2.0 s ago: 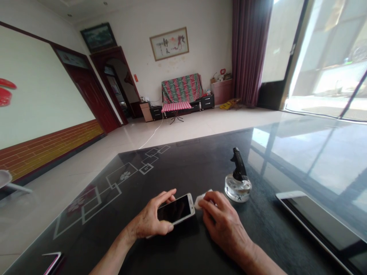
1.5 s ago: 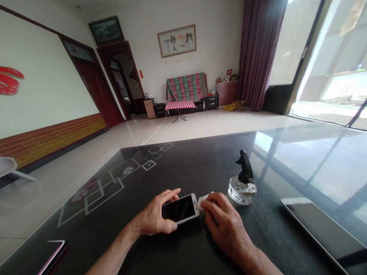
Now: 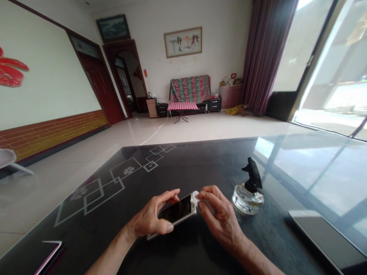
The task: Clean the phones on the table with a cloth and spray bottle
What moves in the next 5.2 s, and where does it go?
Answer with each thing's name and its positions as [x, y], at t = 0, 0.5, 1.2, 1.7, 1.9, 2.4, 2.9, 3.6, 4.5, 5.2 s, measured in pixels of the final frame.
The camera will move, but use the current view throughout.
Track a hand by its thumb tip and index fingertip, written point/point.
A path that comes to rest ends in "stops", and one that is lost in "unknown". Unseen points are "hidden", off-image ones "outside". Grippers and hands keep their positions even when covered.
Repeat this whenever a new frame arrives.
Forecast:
white smartphone: [174, 212] [174, 212] [181, 214] [179, 215] [179, 205] [183, 212] [184, 216] [173, 224] [172, 218] [171, 214]
white cloth: [196, 199] [193, 201] [194, 200] [197, 199] [197, 198] [199, 196] [203, 192] [201, 193] [194, 210] [193, 203]
left hand: [168, 228]/[181, 191] [169, 228]/[180, 191] [182, 234]/[183, 189] [166, 246]/[171, 198] [177, 233]/[168, 193] [161, 210]/[183, 192] [173, 204]/[198, 197] [154, 229]/[181, 203] [171, 238]/[181, 204] [173, 233]/[181, 204]
right hand: [202, 200]/[197, 201] [202, 202]/[196, 204] [200, 202]/[196, 202] [201, 200]/[198, 199] [200, 200]/[199, 199] [202, 197]/[201, 197] [207, 196]/[205, 194] [205, 195]/[203, 195] [200, 211]/[195, 212] [199, 206]/[193, 207]

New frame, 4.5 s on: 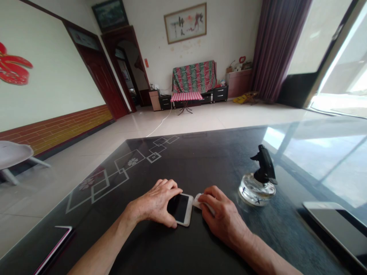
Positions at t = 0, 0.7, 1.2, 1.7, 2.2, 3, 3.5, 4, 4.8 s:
white smartphone: [175, 208] [174, 204] [177, 200] [176, 197] [176, 197] [177, 199] [175, 195] [178, 197] [175, 193]
white cloth: [198, 201] [197, 193] [200, 189] [200, 187] [198, 193] [200, 191] [196, 197] [193, 180] [189, 181]
left hand: [174, 227]/[184, 195] [176, 222]/[185, 194] [180, 219]/[189, 192] [177, 214]/[187, 189] [177, 214]/[187, 189] [179, 218]/[190, 191] [178, 211]/[187, 187] [182, 217]/[189, 188] [180, 210]/[187, 184]
right hand: [205, 202]/[198, 202] [203, 196]/[197, 197] [204, 193]/[198, 192] [206, 190]/[201, 188] [205, 198]/[198, 195] [207, 198]/[199, 195] [203, 207]/[194, 203] [200, 179]/[195, 179] [197, 182]/[192, 182]

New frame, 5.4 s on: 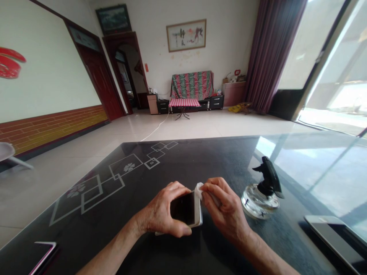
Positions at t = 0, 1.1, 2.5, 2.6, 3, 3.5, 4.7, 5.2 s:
white smartphone: [181, 210] [176, 204] [178, 207] [181, 214] [191, 222] [183, 224] [183, 224] [179, 223]
white cloth: [199, 190] [194, 202] [199, 215] [201, 210] [202, 204] [222, 233] [235, 250] [235, 250]
left hand: [185, 232]/[194, 199] [184, 223]/[187, 193] [184, 227]/[186, 198] [185, 235]/[188, 204] [198, 251]/[197, 207] [172, 251]/[175, 205] [166, 245]/[170, 201] [163, 243]/[169, 200]
right hand: [206, 191]/[201, 192] [202, 204]/[197, 204] [205, 203]/[201, 203] [208, 196]/[205, 197] [209, 190]/[206, 190] [225, 209]/[223, 206] [226, 254]/[214, 221] [207, 245]/[192, 209]

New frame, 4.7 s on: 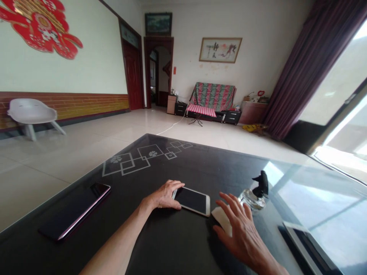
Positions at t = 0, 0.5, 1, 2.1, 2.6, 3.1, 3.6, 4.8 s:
white smartphone: [192, 201] [189, 199] [188, 205] [283, 270] outside [335, 268] [335, 274] [333, 259]
left hand: [179, 209]/[185, 184] [177, 208]/[184, 183] [176, 213]/[185, 183] [244, 260]/[260, 225] [289, 261]/[308, 240] [289, 257]/[303, 231] [293, 260]/[308, 237] [289, 242]/[292, 227]
right hand: [220, 223]/[216, 202] [207, 217]/[200, 194] [207, 226]/[197, 197] outside/[286, 255] outside/[347, 272] outside/[342, 261] outside/[347, 269] outside/[360, 268]

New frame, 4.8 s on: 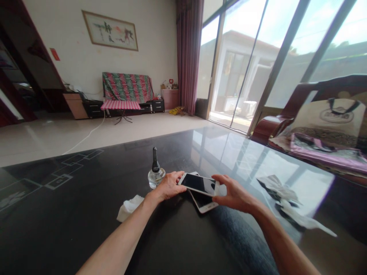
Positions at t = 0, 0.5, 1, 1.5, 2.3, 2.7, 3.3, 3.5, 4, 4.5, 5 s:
white smartphone: [198, 184] [198, 197] [202, 188] [199, 188] [198, 188] [193, 183] stops
left hand: [185, 189]/[187, 176] [182, 196]/[185, 184] [186, 182]/[188, 175] [185, 178]/[187, 171] [180, 181]/[186, 176] [142, 218]/[148, 211] unknown
right hand: [217, 197]/[211, 178] [215, 218]/[209, 194] [209, 202]/[212, 187] [199, 207]/[205, 186] [202, 208]/[206, 186] [166, 225]/[164, 214] outside outside outside outside/[26, 258] [109, 254]/[108, 232]

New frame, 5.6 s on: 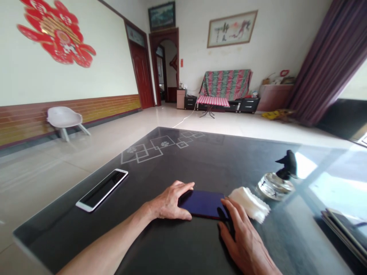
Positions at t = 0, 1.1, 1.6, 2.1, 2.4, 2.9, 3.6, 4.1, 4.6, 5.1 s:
white cloth: [249, 204] [249, 204] [249, 204] [249, 204] [249, 204] [245, 190] [240, 192] [241, 187] [230, 177] [229, 178]
purple smartphone: [203, 204] [199, 198] [199, 197] [200, 184] [203, 183] [205, 179] stops
left hand: [189, 218]/[196, 182] [189, 219]/[194, 182] [181, 211]/[196, 184] [190, 196]/[201, 174] [188, 196]/[197, 173] [191, 188]/[198, 171] [245, 180]/[240, 185] [238, 168]/[238, 180] [226, 162]/[228, 167] [220, 163]/[223, 165]
right hand: [223, 221]/[221, 200] [224, 221]/[220, 201] [225, 218]/[220, 199] [226, 202]/[222, 187] [242, 197]/[237, 184] [250, 188]/[247, 177] [255, 175]/[250, 172] [245, 181]/[239, 174] [266, 177]/[266, 166] [290, 181]/[297, 158]

